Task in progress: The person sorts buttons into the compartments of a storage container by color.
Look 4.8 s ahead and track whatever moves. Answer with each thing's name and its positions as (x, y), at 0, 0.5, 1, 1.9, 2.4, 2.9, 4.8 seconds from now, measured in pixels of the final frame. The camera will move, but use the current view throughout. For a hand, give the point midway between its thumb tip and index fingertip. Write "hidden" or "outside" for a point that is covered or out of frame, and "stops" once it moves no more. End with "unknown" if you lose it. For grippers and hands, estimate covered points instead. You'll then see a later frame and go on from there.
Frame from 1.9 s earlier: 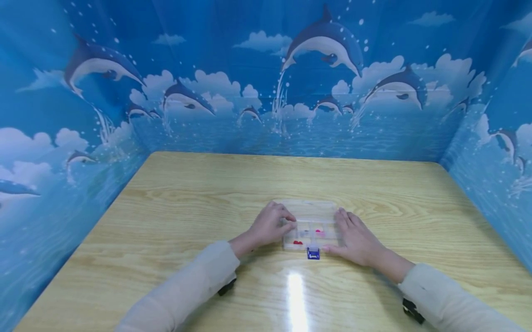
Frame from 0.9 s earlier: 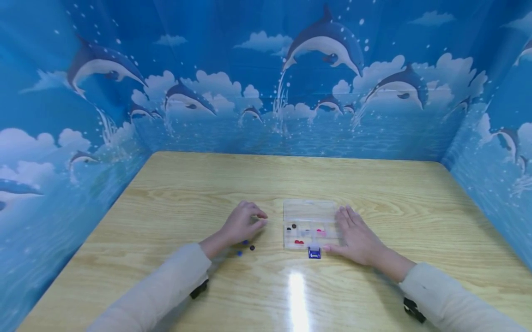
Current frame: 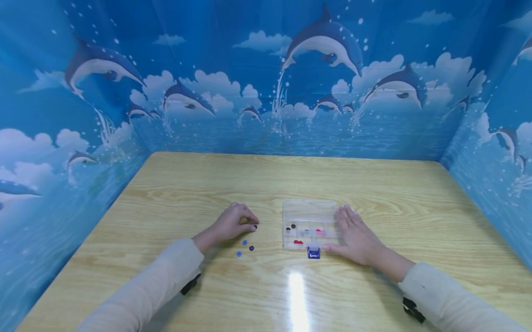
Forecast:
dark purple button: (255, 227) (255, 227) (255, 227) (255, 226) (257, 225) (259, 224) (286, 218)
left hand: (257, 226) (255, 227) (255, 227) (253, 228) (255, 228) (256, 225) (282, 220)

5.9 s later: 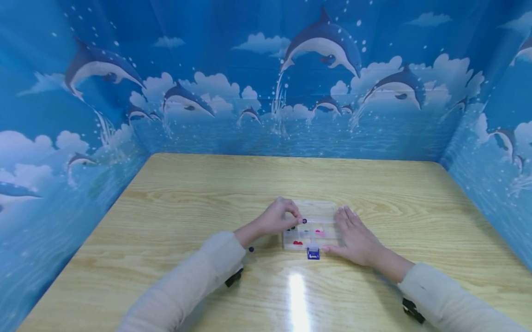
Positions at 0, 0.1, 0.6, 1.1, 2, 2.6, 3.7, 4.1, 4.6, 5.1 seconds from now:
dark purple button: (304, 220) (306, 221) (312, 222) (321, 225) (332, 225) hidden (334, 235) stops
left hand: (300, 223) (302, 223) (309, 223) (318, 226) (329, 227) (330, 230) (316, 223) (310, 222) (302, 219) (294, 220)

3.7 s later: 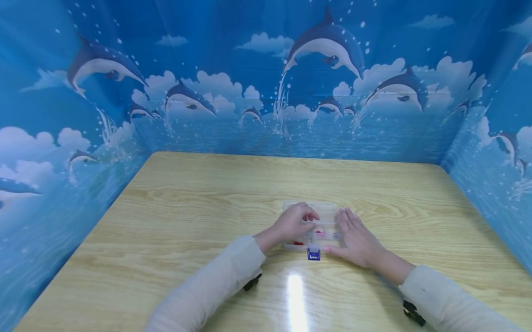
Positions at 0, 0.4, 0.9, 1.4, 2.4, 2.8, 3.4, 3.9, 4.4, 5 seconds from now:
left hand: (318, 224) (311, 223) (303, 220) (295, 221) (280, 228) (274, 231) (269, 236) (263, 240) (258, 246) (253, 250)

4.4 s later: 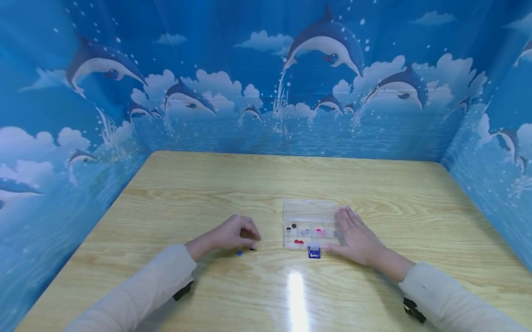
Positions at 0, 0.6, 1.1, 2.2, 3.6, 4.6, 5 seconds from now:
dark purple button: (252, 248) (252, 246) (253, 247) (254, 242) (268, 231) (282, 231) (286, 227)
left hand: (258, 244) (253, 249) (253, 250) (251, 242) (264, 232) (278, 231) (283, 228)

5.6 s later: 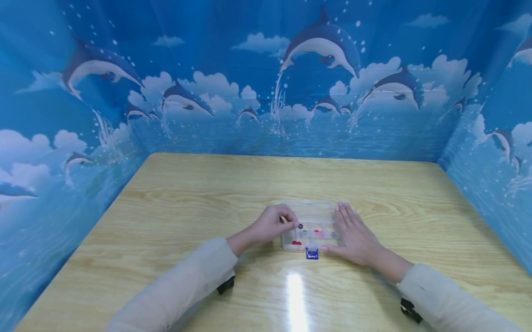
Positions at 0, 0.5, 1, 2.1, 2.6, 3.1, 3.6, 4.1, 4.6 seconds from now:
dark purple button: (300, 226) (312, 224) (320, 224) (331, 230) (327, 231) stops
left hand: (297, 226) (308, 224) (316, 225) (330, 228) (331, 228) (330, 222) (319, 213) (307, 216) (298, 220)

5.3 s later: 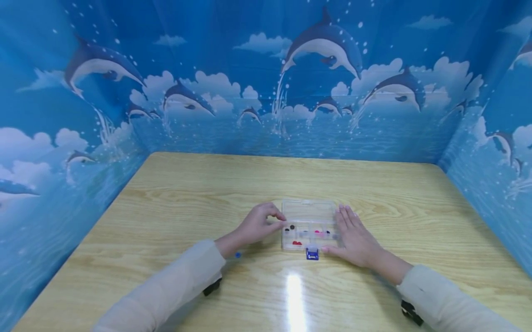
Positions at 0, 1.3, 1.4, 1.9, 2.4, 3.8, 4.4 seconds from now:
left hand: (285, 223) (260, 235) (258, 235) (250, 237) (245, 242) stops

